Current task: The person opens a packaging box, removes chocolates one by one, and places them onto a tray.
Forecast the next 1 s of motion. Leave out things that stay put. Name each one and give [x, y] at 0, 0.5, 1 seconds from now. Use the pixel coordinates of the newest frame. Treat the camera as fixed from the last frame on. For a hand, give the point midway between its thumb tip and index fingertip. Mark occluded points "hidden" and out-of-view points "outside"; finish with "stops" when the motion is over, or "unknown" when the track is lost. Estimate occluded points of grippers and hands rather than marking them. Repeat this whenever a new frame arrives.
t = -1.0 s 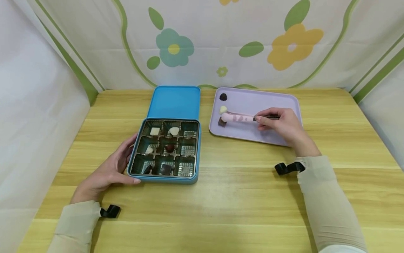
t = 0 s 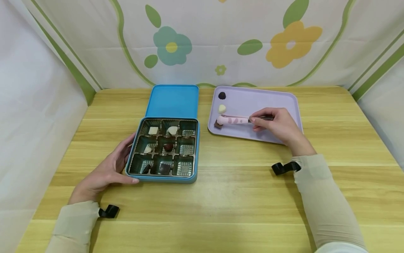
pink-tipped tongs: [244, 120] [235, 114] [213, 114]
right hand: [252, 118] [244, 114] [220, 114]

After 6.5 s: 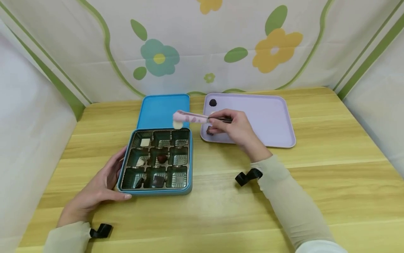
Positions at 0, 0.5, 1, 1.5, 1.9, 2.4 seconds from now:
pink-tipped tongs: [202, 118] [243, 105] [259, 107] [259, 105] [259, 104] [249, 99]
white heart-shaped chocolate: [178, 124] [219, 104] [237, 104] stops
right hand: [210, 119] [251, 107] [265, 108] [266, 106] [265, 105] [255, 102]

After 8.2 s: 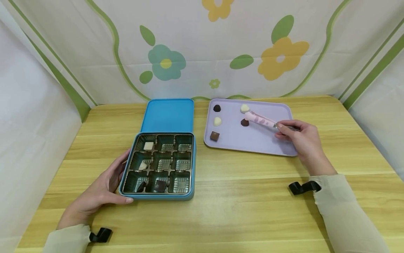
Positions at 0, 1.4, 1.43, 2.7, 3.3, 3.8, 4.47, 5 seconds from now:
pink-tipped tongs: [270, 123] [227, 137] [224, 139] [170, 176] [181, 160] [219, 137] [262, 128] [274, 135]
dark square chocolate: [160, 186] [160, 186] [160, 186] [157, 183] [158, 168] [188, 138] [230, 126] [244, 135]
right hand: [279, 123] [236, 137] [233, 139] [170, 175] [187, 159] [228, 135] [273, 129] [283, 135]

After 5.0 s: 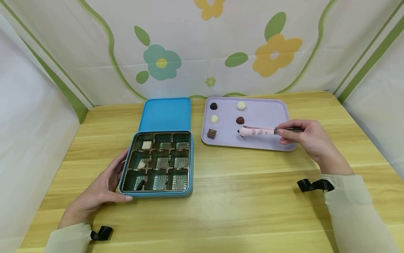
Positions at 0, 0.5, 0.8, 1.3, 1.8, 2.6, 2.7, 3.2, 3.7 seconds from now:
pink-tipped tongs: [269, 131] [272, 131] [272, 130] [271, 130] [270, 131] [257, 131] [251, 133] [222, 129] [207, 129]
right hand: [278, 131] [281, 131] [281, 130] [280, 130] [279, 131] [266, 131] [260, 132] [231, 130] [217, 130]

